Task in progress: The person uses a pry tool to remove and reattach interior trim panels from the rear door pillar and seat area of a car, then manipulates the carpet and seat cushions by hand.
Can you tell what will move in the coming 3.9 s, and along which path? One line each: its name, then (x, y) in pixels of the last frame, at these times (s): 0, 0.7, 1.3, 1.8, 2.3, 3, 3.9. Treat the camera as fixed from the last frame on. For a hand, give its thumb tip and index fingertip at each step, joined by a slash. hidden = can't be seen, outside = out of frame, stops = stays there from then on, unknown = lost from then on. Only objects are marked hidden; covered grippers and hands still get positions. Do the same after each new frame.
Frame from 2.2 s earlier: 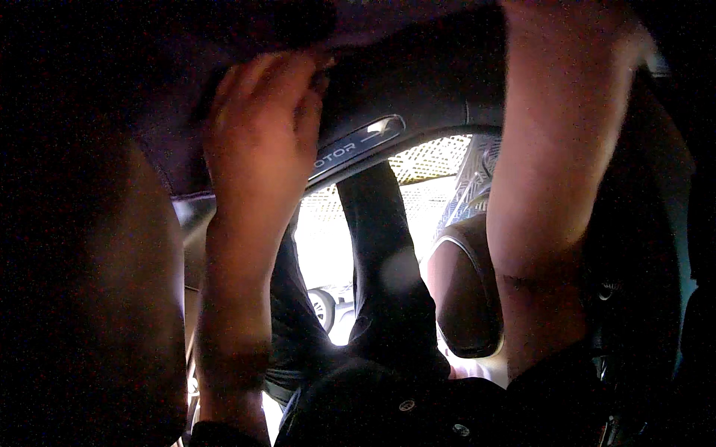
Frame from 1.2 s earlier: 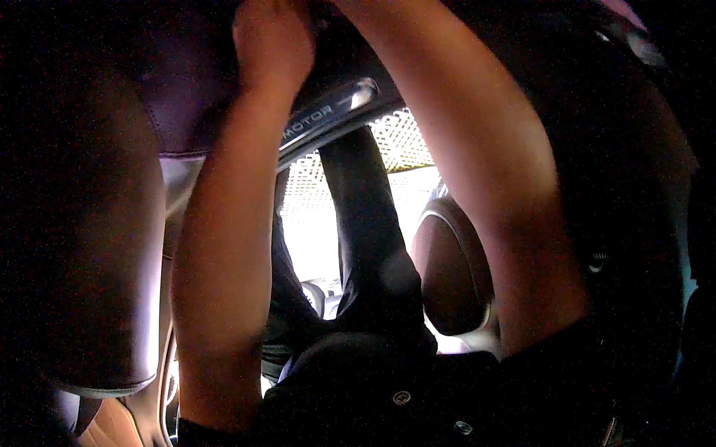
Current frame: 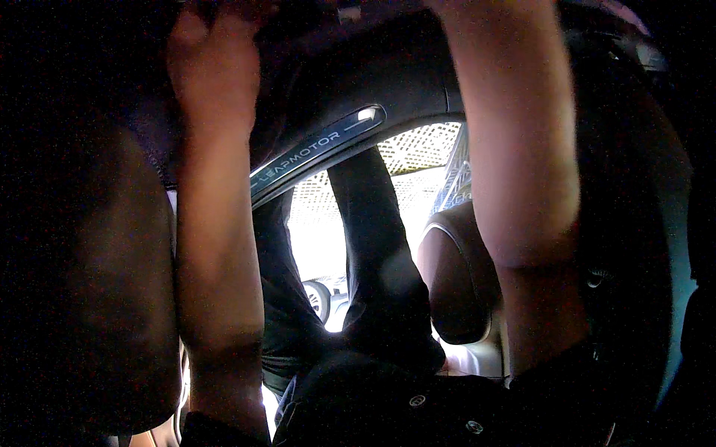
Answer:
metal pry tool with forked tip: (349, 9) (365, 15) (376, 20) (396, 19) (423, 20) (499, 43) (433, 71)
purple floor mat: (151, 78) (208, 98) (221, 80) (246, 87) (308, 57) (399, 16) (320, 55)
left hand: (239, 22)/(232, 1) (298, 31)/(291, 13) (341, 21)/outside (440, 114)/(427, 73) (453, 98)/(433, 67) (372, 9)/(370, 13) (288, 180)/(274, 144)

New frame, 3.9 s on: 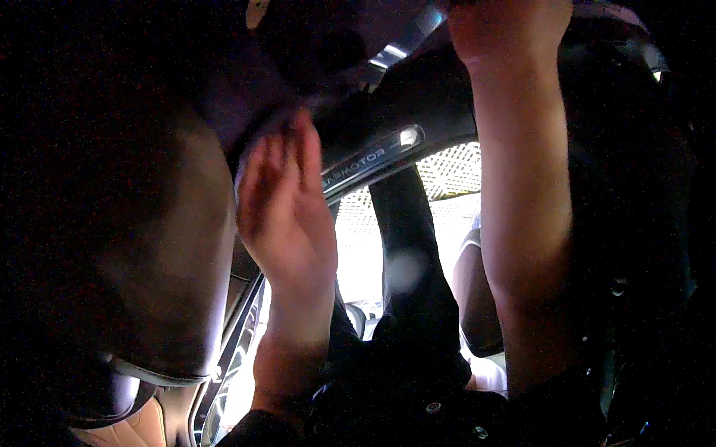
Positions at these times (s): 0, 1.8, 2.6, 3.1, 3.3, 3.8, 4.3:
metal pry tool with forked tip: (414, 34) (420, 77) (336, 18) (377, 21) (374, 12) outside outside
purple floor mat: (302, 39) (315, 11) (266, 4) outside outside (301, 15) (288, 22)
left hand: (279, 164)/(264, 127) (325, 83)/(329, 71) (318, 49)/(323, 25) (313, 55)/(314, 39) (325, 93)/(333, 72) (318, 111)/(324, 89) (317, 98)/(294, 82)

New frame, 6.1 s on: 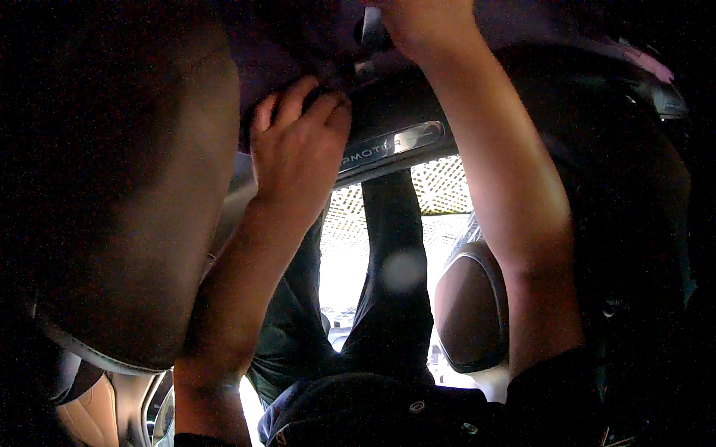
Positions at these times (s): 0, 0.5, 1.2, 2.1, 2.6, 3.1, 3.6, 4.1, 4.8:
metal pry tool with forked tip: (373, 25) hidden hidden hidden (398, 34) hidden hidden hidden hidden
purple floor mat: (296, 39) (251, 51) (320, 15) (274, 40) (288, 22) (332, 38) (316, 51) (329, 29) outside
left hand: (336, 126)/(338, 107) (315, 95)/(314, 73) (359, 39)/(346, 20) (366, 25)/(358, 14) (378, 9)/(370, 5) (287, 194)/(282, 171) (301, 169)/(292, 166) (300, 201)/(296, 186) (291, 173)/(297, 139)

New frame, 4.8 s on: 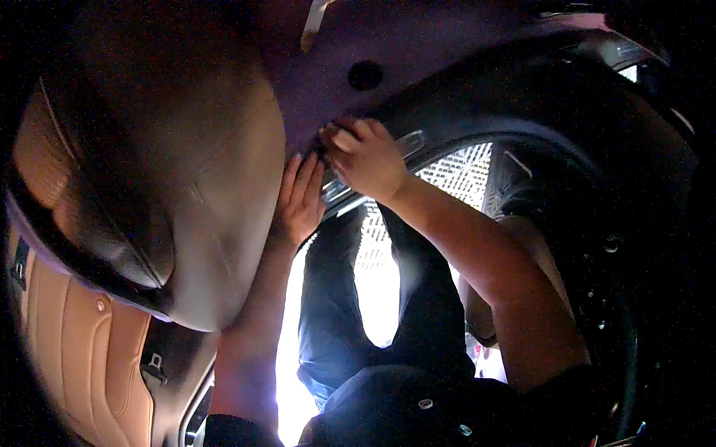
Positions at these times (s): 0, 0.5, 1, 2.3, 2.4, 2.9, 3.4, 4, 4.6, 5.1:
metal pry tool with pointed tip and hole: (317, 13) (317, 13) (317, 13) (317, 13) (317, 13) (317, 13) (317, 13) (317, 13) (317, 13) (352, 17)
purple floor mat: (364, 39) (378, 1) (385, 7) (411, 41) (411, 41) (411, 41) (411, 41) (417, 47) (415, 39) (328, 70)
left hand: (316, 193)/(317, 166) (324, 182)/(315, 150) (329, 170)/(319, 148) (476, 365)/(463, 350) (474, 368)/(461, 355) (376, 258)/(367, 252) (332, 175)/(319, 146) (338, 166)/(321, 142) (342, 168)/(330, 150) (345, 162)/(331, 144)
right hand: (332, 160)/(325, 139) (336, 150)/(330, 130) (346, 86)/(359, 79) (343, 69)/(358, 61) (350, 67)/(364, 58) (344, 62)/(359, 42) (327, 3)/outside (337, 12)/(318, 8) outside outside

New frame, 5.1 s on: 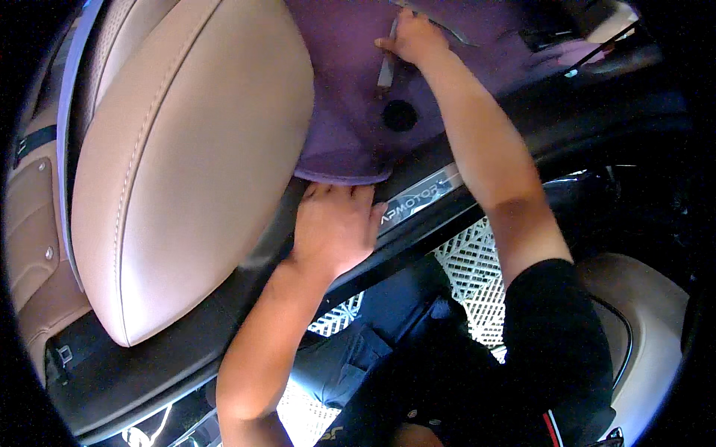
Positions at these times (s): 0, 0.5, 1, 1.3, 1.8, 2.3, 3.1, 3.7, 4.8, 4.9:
metal pry tool with forked tip: (441, 26) hidden hidden hidden hidden hidden (438, 49) stops
metal pry tool with pointed tip and hole: (389, 58) (393, 68) (381, 61) (381, 67) (352, 170) (364, 170) hidden hidden (381, 139) (373, 144)
purple floor mat: (369, 73) (360, 89) (371, 103) (359, 109) (345, 101) (354, 109) (456, 71) (477, 65) (348, 106) (348, 106)
left hand: (377, 209)/(363, 186) (345, 185)/(355, 167) (337, 200)/(348, 172) (328, 234)/(327, 193) (341, 229)/(336, 187) (342, 224)/(343, 181) (332, 189)/(325, 156) (355, 114)/(350, 112) (315, 279)/(316, 254) (311, 260)/(313, 237)
right hand: (387, 28)/(401, 19) (368, 14)/(370, 11) outside outside (468, 27)/(424, 58) (503, 52)/(448, 95) (332, 44)/(339, 101) (353, 15)/(349, 50) (461, 19)/(445, 61) (449, 24)/(433, 69)

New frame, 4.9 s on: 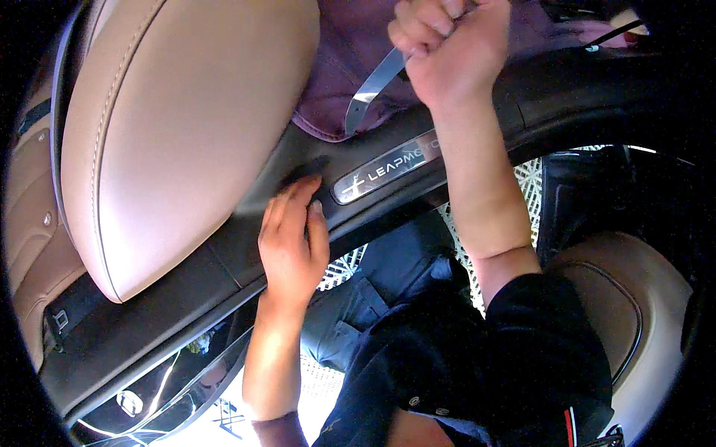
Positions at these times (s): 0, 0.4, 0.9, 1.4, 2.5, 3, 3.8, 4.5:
metal pry tool with pointed tip and hole: (384, 74) (362, 88) (389, 71) (391, 71) (397, 54) (386, 55) (390, 73) (410, 52)
purple floor mat: (358, 45) (358, 45) (356, 45) (357, 36) (376, 32) (357, 31) (353, 49) (377, 31)
left hand: (313, 207)/(315, 183) (329, 158)/(330, 130) (378, 72)/(368, 78) (385, 69)/(376, 72) (371, 84)/(366, 63) (363, 69)/(364, 58) (383, 88)/(376, 84) (353, 68)/(350, 44)
right hand: outside/(453, 15) outside/(430, 40) outside/(424, 13) outside/(427, 21) outside outside outside/(389, 5) outside

